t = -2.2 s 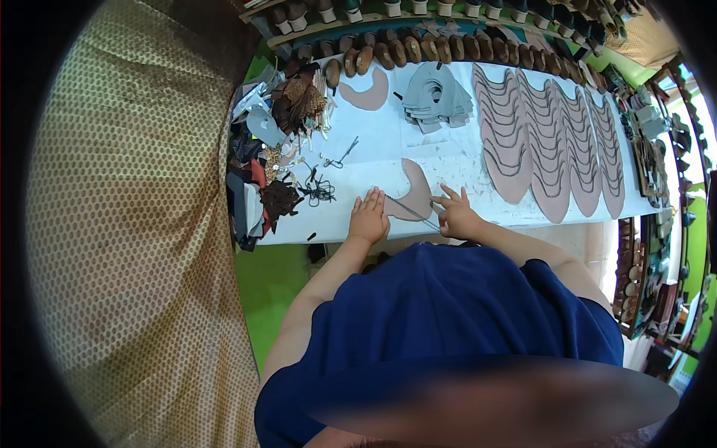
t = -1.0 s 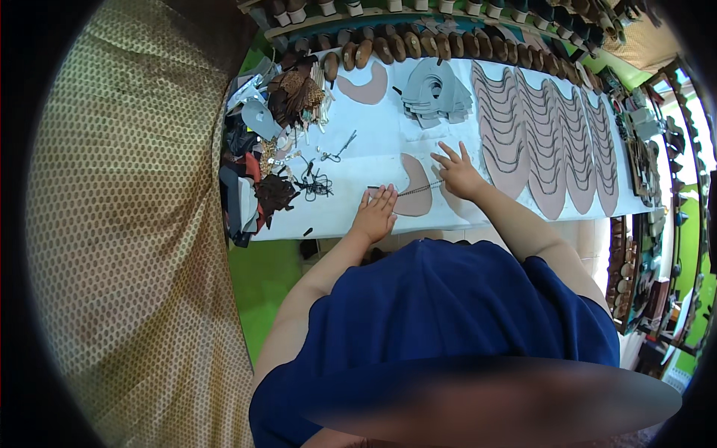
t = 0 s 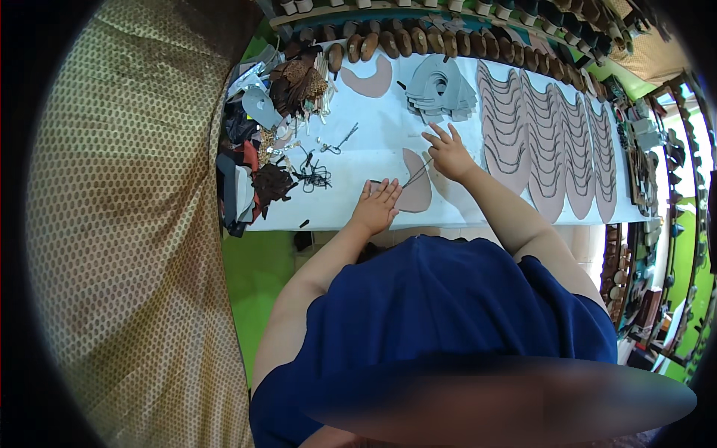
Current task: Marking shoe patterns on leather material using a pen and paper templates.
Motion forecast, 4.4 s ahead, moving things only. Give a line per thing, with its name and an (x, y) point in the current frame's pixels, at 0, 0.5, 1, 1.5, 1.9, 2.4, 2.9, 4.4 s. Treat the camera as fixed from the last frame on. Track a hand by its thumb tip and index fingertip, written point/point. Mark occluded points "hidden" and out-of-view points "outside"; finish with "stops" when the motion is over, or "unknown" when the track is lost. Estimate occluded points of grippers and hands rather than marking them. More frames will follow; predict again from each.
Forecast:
pink U-shaped leather shoe upper: (417, 197) (404, 196) (397, 196) (386, 211) (395, 216) (397, 213) (397, 213) (392, 209)
thin black reinforcement strip: (409, 180) (404, 174) (397, 180) (383, 197) (399, 194) stops
left hand: (395, 210)/(399, 187) (393, 210)/(388, 182) (369, 199)/(374, 179) (353, 193)/(360, 184) (393, 226)/(393, 198) (393, 223)/(389, 193) (395, 224)/(390, 193) (391, 213)/(390, 186)
right hand: (437, 159)/(434, 156) (439, 175)/(432, 161) (419, 205)/(414, 200) (406, 219)/(402, 213) (420, 190)/(413, 180) (424, 187)/(423, 182) (423, 175)/(423, 172) (417, 200)/(418, 195)

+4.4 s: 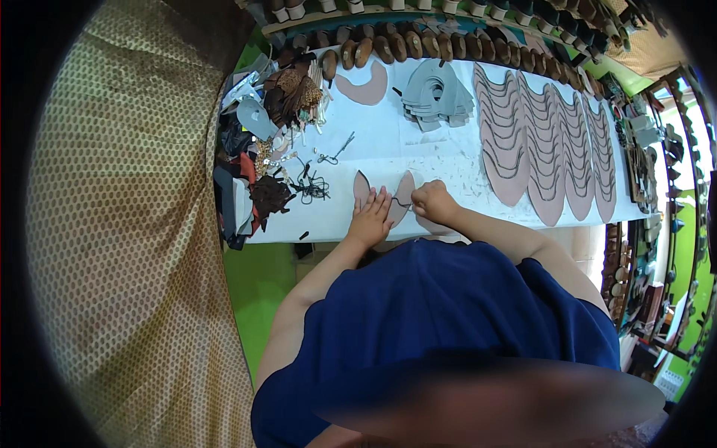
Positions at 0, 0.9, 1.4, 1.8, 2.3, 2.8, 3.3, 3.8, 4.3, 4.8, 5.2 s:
thin black reinforcement strip: (397, 200) (401, 194) (399, 189) (399, 184) (400, 181) (402, 187) (393, 196) (380, 199) (382, 197) (389, 197) (388, 195)
left hand: (391, 221)/(390, 194) (390, 220)/(393, 197) (391, 220)/(394, 197) (400, 220)/(396, 191) (400, 213)/(398, 184) (406, 204)/(403, 177) (387, 206)/(381, 174) (310, 226)/(290, 204) (323, 232)/(305, 206) (325, 236)/(309, 206) unknown
right hand: (417, 208)/(417, 203) (427, 188)/(423, 184) (413, 173)/(410, 167) (410, 176)/(407, 168) (407, 173)/(405, 167) (411, 175)/(409, 170) (415, 175)/(411, 171) (405, 204)/(398, 179) (399, 219)/(393, 191) (411, 196)/(415, 166) (403, 206)/(406, 174)

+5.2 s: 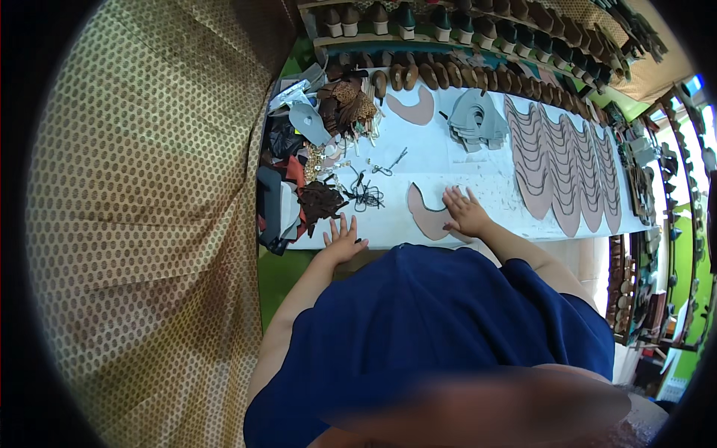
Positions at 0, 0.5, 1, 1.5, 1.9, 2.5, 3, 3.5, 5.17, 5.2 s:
pink U-shaped leather shoe upper: (432, 225) (429, 226) (425, 222) (428, 223) (430, 221) (428, 219) (456, 193) (573, 215) (588, 223) (589, 223)
thin black reinforcement strip: (432, 209) (424, 203) (416, 187) (424, 198) (430, 206) (428, 205) hidden hidden (580, 213) (581, 213)
right hand: (446, 220)/(449, 190) (434, 232)/(431, 201) (420, 221)/(419, 193) (416, 212)/(414, 181) (445, 223)/(444, 196) (434, 240)/(420, 228) (469, 193)/(469, 188) (580, 209)/(570, 199) (583, 236)/(582, 224) (583, 235)/(585, 221)

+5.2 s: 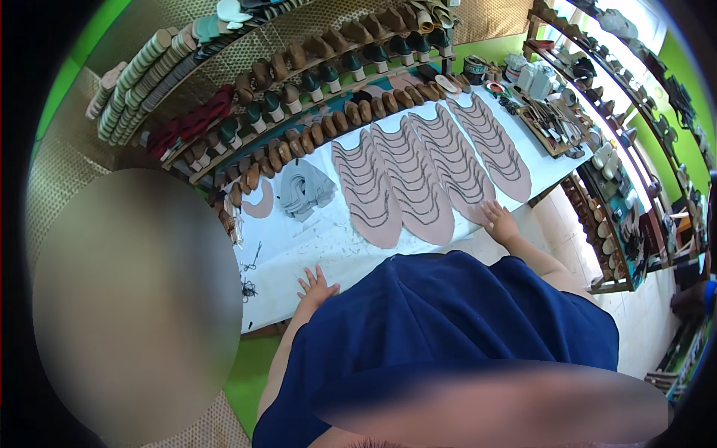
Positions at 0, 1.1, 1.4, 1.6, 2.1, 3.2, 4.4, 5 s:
pink U-shaped leather shoe upper: (476, 212) (464, 221) stops
pink U-shaped leather shoe upper: (260, 211) (260, 211) (260, 211) (261, 209) (264, 221) (317, 267) (317, 261) (320, 261)
thin black reinforcement strip: hidden hidden hidden hidden hidden hidden (231, 282) (212, 280)
left hand: (341, 287)/(315, 266) (282, 291)/(268, 274) (284, 292)/(267, 275) (288, 293)/(271, 277) (282, 292)/(264, 276) (279, 310)/(262, 305) (221, 275)/(221, 275) (194, 266)/(195, 264)
right hand: (487, 223)/(482, 207) (324, 223)/(320, 210) (280, 224)/(276, 216) (279, 216)/(280, 214) (282, 223)/(282, 223) (341, 251)/(333, 234) (307, 267)/(304, 253) (312, 254)/(309, 243)

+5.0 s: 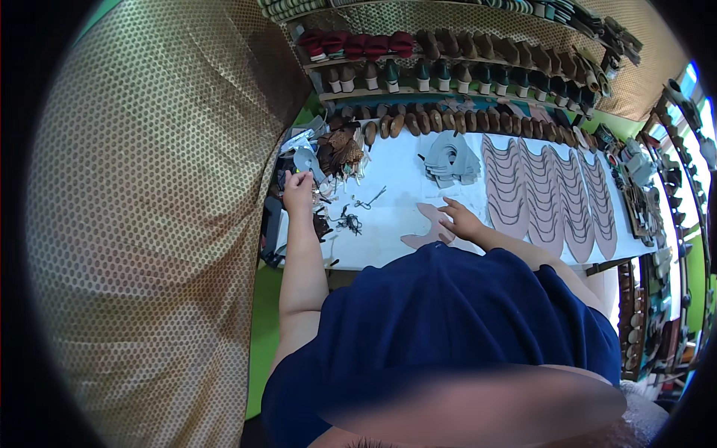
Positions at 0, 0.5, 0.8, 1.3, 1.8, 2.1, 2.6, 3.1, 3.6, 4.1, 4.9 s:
thin black reinforcement strip: (322, 198) (345, 191) (383, 195) (338, 203) (374, 220) (378, 213) (422, 221) (433, 217) (424, 212) (438, 225) (447, 227)
left hand: (310, 174)/(309, 173) (333, 171)/(332, 169) (363, 178)/(362, 173) (321, 188)/(320, 183) (347, 205)/(348, 201) (377, 207)/(379, 206) (417, 209)/(420, 208) (420, 201)/(424, 199) (424, 202)/(424, 200) (430, 207)/(431, 200) (398, 239)/(402, 231)
right hand: (442, 222)/(440, 211) (425, 212)/(422, 199) (390, 217)/(387, 198) (381, 213)/(381, 211) (361, 197)/(359, 206) (384, 198)/(381, 202) (419, 198)/(415, 198) (426, 210)/(426, 207) (433, 199)/(431, 198) (439, 202)/(439, 205) (453, 203)/(452, 206)

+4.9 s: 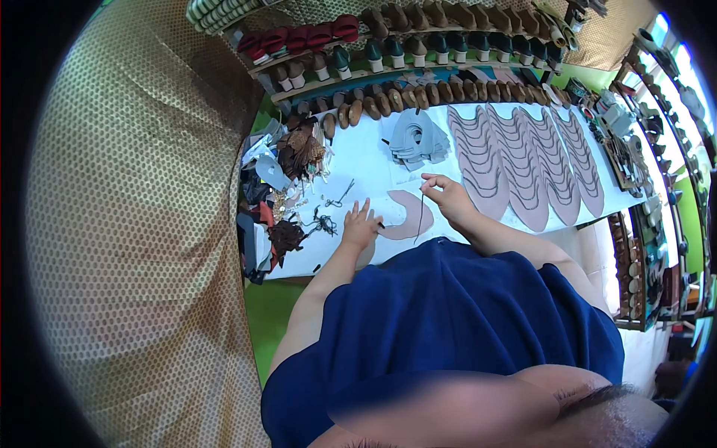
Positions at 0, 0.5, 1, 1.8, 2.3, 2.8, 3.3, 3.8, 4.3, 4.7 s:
thin black reinforcement strip: (421, 215) (419, 200) (438, 181) (415, 214) (413, 215) (412, 212) (408, 215) (408, 214) (410, 223) (411, 226)
left hand: (376, 230)/(379, 222) (304, 217)/(304, 216) (338, 239)/(316, 222) (382, 254)/(379, 240) (383, 255)/(376, 242) (381, 253)/(374, 235) (398, 260)/(386, 235) (393, 248)/(376, 229) stops
right hand: (423, 189)/(423, 192) (419, 188)/(420, 191) (449, 163)/(447, 165) (385, 232)/(385, 229) (383, 236)/(383, 234) (389, 225)/(386, 220) (438, 199)/(437, 194) (436, 203)/(437, 202) (442, 214)/(442, 214) (444, 224)/(446, 223)

